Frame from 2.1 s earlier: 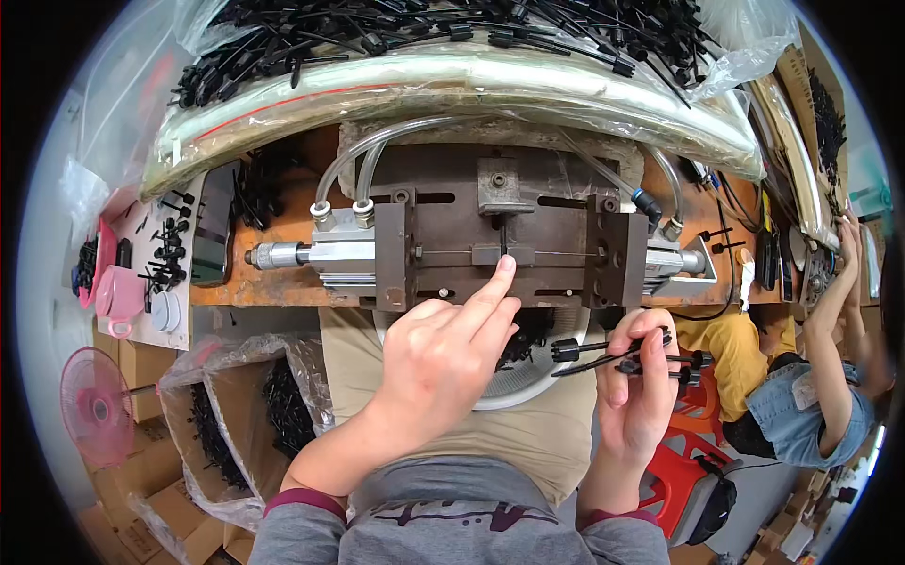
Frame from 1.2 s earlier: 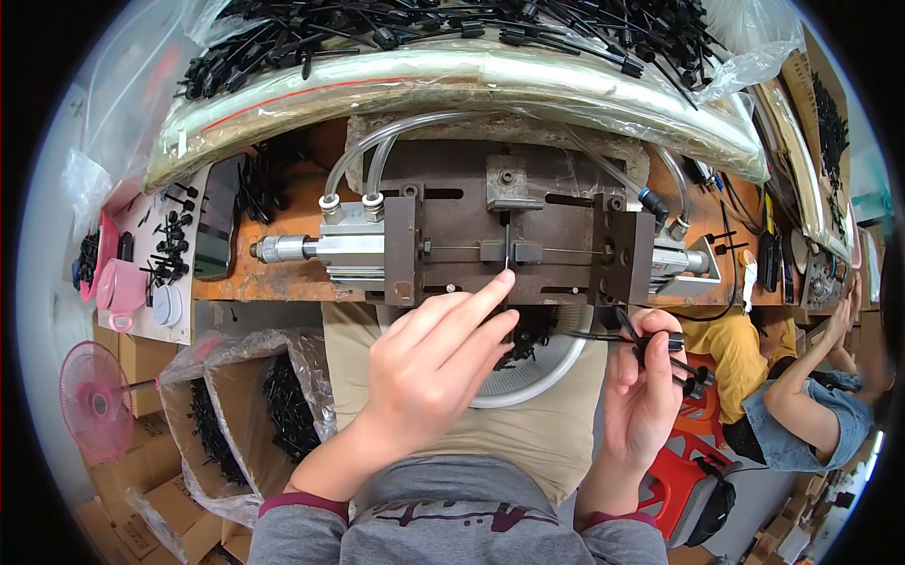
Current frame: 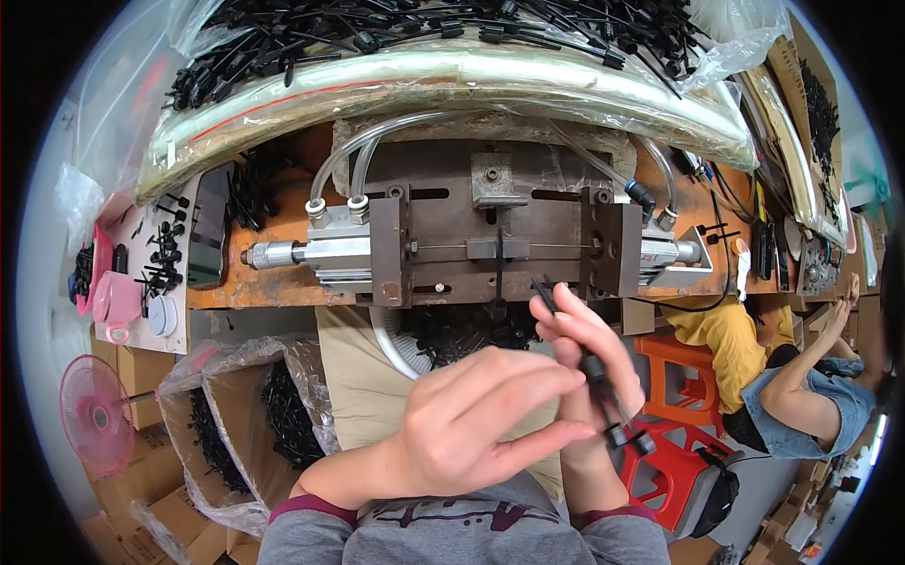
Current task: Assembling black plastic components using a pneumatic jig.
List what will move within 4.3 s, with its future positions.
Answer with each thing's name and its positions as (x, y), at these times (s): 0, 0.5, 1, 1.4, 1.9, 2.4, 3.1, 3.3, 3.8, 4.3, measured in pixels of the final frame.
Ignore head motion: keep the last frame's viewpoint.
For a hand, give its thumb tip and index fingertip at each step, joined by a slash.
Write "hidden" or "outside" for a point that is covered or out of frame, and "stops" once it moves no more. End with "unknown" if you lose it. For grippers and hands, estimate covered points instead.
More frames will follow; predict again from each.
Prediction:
black plastic stem with cap: (573, 339) (505, 264) (500, 247) (499, 240) hidden hidden hidden hidden hidden hidden
black plastic stem with cap: hidden (629, 408) (645, 402) (669, 392) (527, 431) (524, 406) (497, 253) (498, 246) (499, 265) hidden
bunch of black plastic stems: (605, 395) (610, 358) (600, 346) (621, 342) (569, 316) (510, 289) (606, 311) (604, 314) (573, 327) (547, 345)
left hand: (570, 425)/(568, 372) (507, 355)/(514, 320) (502, 327)/(503, 301) (494, 323)/(498, 297) (515, 466)/(511, 412) (493, 431)/(507, 398) (497, 333)/(498, 308) (500, 326)/(501, 300) (516, 358)/(523, 322) (518, 411)/(535, 381)
right hand: (560, 342)/(556, 315) (594, 339)/(602, 322) (598, 345)/(614, 332) (628, 336)/(643, 325) (486, 381)/(502, 327) (520, 385)/(524, 328) (579, 352)/(606, 314) (593, 354)/(611, 307) (578, 365)/(590, 303) (575, 357)/(556, 298)

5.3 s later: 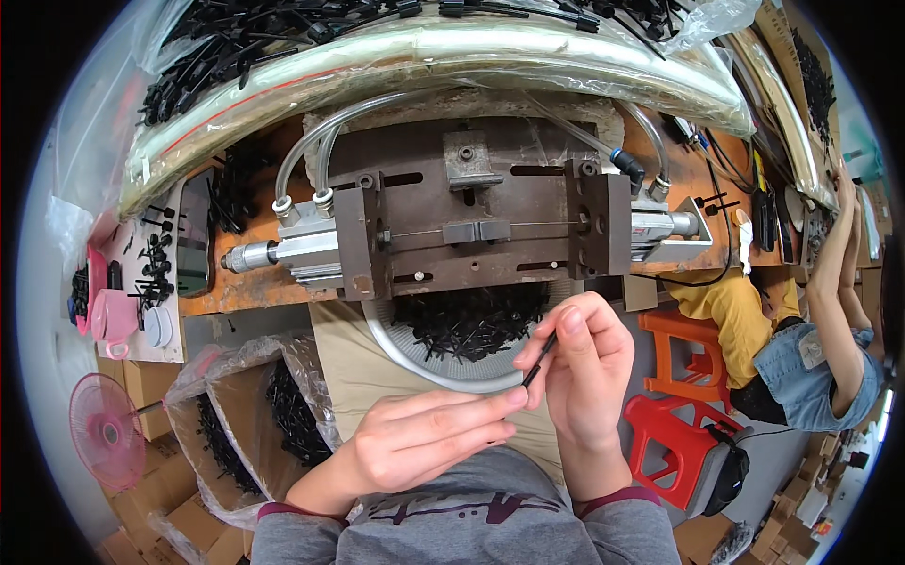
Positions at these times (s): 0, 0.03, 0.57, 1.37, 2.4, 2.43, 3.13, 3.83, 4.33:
bunch of black plastic stems: (536, 367) (535, 367) (532, 373) (521, 340) (484, 230) (483, 234) hidden hidden hidden
black plastic stem with cap: hidden hidden hidden hidden hidden hidden (497, 20) (558, 284) (532, 331)
black plastic stem with cap: hidden hidden hidden hidden hidden hidden hidden (454, 347) (425, 344)
left hand: (491, 441)/(502, 422) (492, 440)/(503, 421) (488, 440)/(499, 424) (478, 417)/(491, 395) (484, 319)/(485, 294) (485, 324)/(486, 298) (495, 412)/(508, 365) (465, 376)/(469, 291) (474, 386)/(461, 297)
right hand: (570, 313)/(545, 327) (572, 315)/(546, 328) (563, 329)/(542, 334) (509, 353)/(507, 348) (528, 355)/(525, 339) (536, 346)/(535, 330) (518, 31)/(539, 29) (507, 330)/(507, 310) (577, 292)/(557, 266)

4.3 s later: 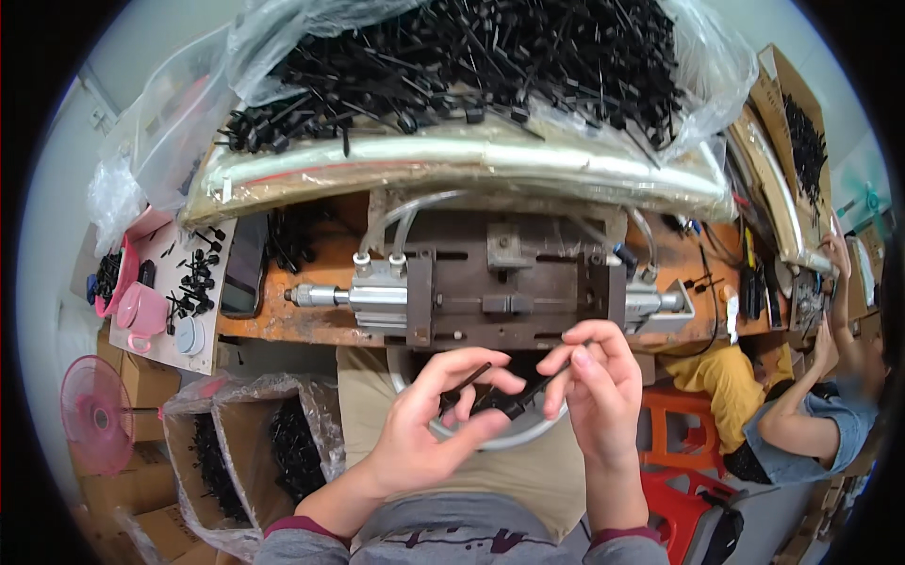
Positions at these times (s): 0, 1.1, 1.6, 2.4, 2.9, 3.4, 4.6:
black plastic stem with cap: (546, 381) (534, 416) (529, 420) (527, 403) (506, 304) (504, 297) hidden
black plastic stem with cap: (464, 384) (477, 475) (471, 478) (478, 464) (511, 392) (509, 394) (714, 294)
left hand: (499, 420)/(496, 351) (500, 471)/(511, 450) (496, 473)/(500, 455) (502, 461)/(504, 438) (504, 374)/(504, 352) (503, 368)/(501, 348) (589, 548)/(557, 456)
right hand: (582, 352)/(568, 333) (575, 359)/(552, 368) (567, 371)/(547, 372) (544, 372)/(530, 380) (538, 394)/(533, 385) (501, 420)/(515, 384) (715, 299)/(722, 292)

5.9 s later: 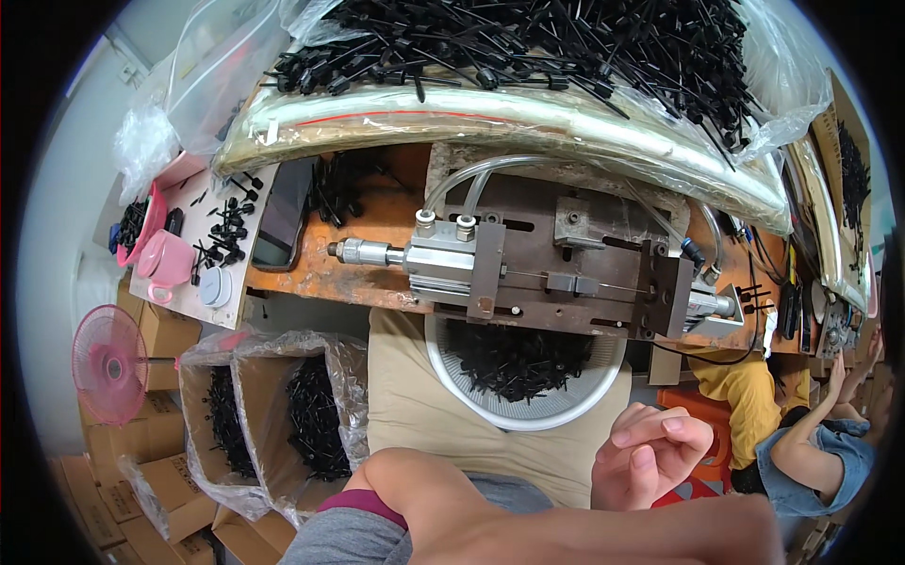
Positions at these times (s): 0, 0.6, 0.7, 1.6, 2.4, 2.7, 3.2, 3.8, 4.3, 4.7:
bunch of black plastic stems: hidden hidden hidden (541, 58) (661, 73) (699, 65) (623, 346) (619, 369) (674, 375) (684, 383)
black plastic stem with cap: hidden hidden hidden hidden hidden hidden hidden (579, 348) (573, 280) (571, 280)

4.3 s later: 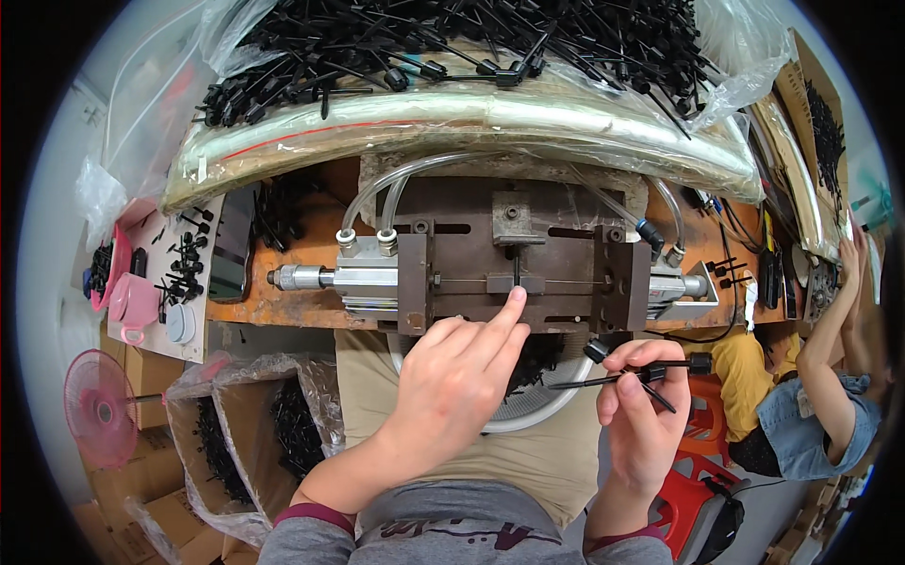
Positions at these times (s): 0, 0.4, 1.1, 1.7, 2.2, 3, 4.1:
bunch of black plastic stems: (639, 371) (653, 378) (611, 381) (645, 366) (630, 370) (616, 391) (589, 382)
black plastic stem with cap: (518, 280) (516, 280) (507, 338) hidden hidden hidden hidden
black plastic stem with cap: hidden hidden (570, 397) (532, 332) (515, 284) (513, 298) hidden
black plastic stem with cap: hidden hidden hidden hidden hidden (584, 388) (515, 286)
left hand: (506, 359)/(516, 334) (503, 359)/(513, 335) (540, 452)/(554, 420) (519, 395)/(523, 370) (518, 356)/(518, 333) (549, 445)/(561, 406) (517, 366)/(519, 338)
right hand: (625, 378)/(637, 355) (650, 375)/(664, 362) (596, 371)/(610, 350) (643, 370)/(661, 350) (619, 379)/(657, 367) (559, 397)/(568, 394) (578, 376)/(592, 380)

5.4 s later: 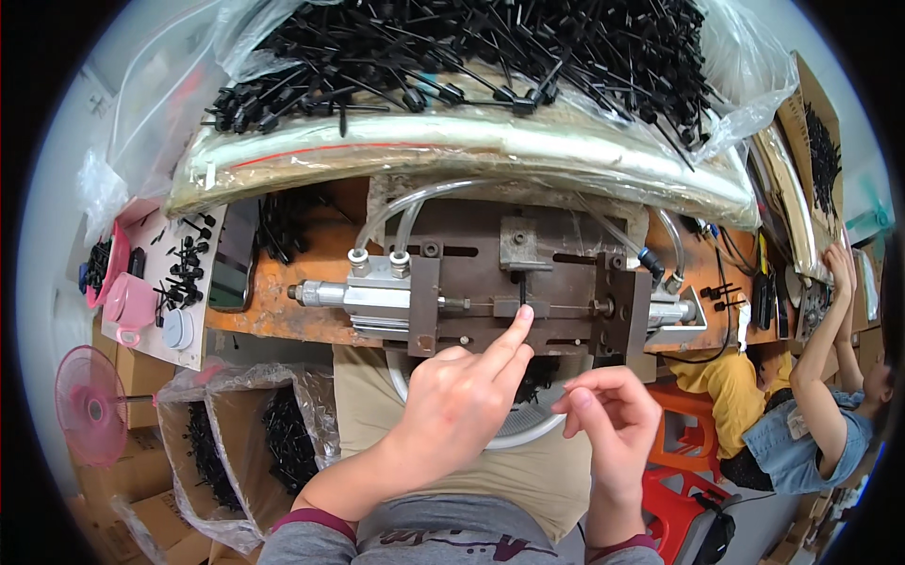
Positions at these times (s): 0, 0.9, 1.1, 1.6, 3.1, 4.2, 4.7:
bunch of black plastic stems: hidden hidden hidden hidden (613, 59) (680, 98) (590, 389)
left hand: (507, 378)/(518, 356) (539, 491)/(570, 448) (533, 488)/(561, 453) (534, 487)/(560, 454) (520, 475)/(565, 453) (493, 434)/(504, 382) (497, 483)/(513, 437)
right hand: (575, 391)/(572, 381) (380, 68)/(395, 24) (433, 69)/(429, 51) (510, 88)/(489, 36) (599, 71)/(602, 56) (674, 91)/(659, 91) (587, 363)/(584, 357)

